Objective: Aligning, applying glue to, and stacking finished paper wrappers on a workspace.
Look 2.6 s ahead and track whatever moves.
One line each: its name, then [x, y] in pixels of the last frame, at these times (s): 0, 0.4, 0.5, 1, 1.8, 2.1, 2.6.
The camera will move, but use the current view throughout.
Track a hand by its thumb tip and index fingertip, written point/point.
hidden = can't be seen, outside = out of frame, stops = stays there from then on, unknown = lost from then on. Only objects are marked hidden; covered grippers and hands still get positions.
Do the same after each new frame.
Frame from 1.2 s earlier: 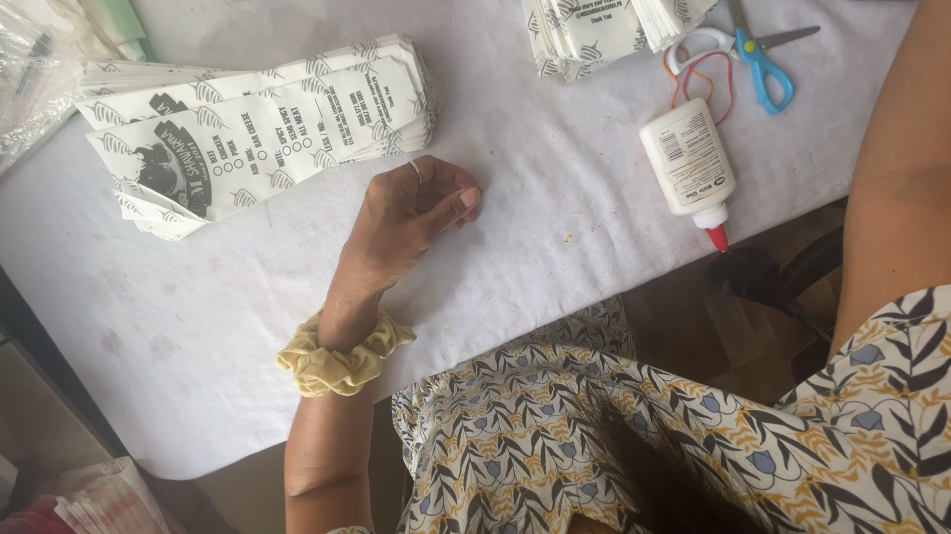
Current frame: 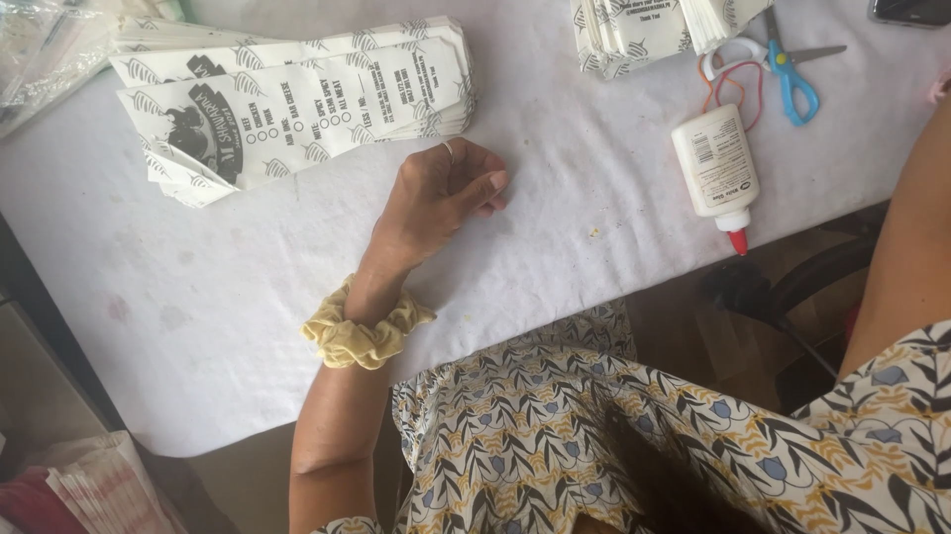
thick stack of printed white paper wrappers: hidden [576, 131] [400, 177] [384, 198] [448, 235] [453, 228] [469, 215]
left hand: [509, 179]/[502, 176] [459, 203]/[438, 108] [412, 218]/[377, 137] [361, 255]/[327, 218] [398, 305]/[316, 250] [405, 311]/[316, 239] [391, 275]/[330, 228]

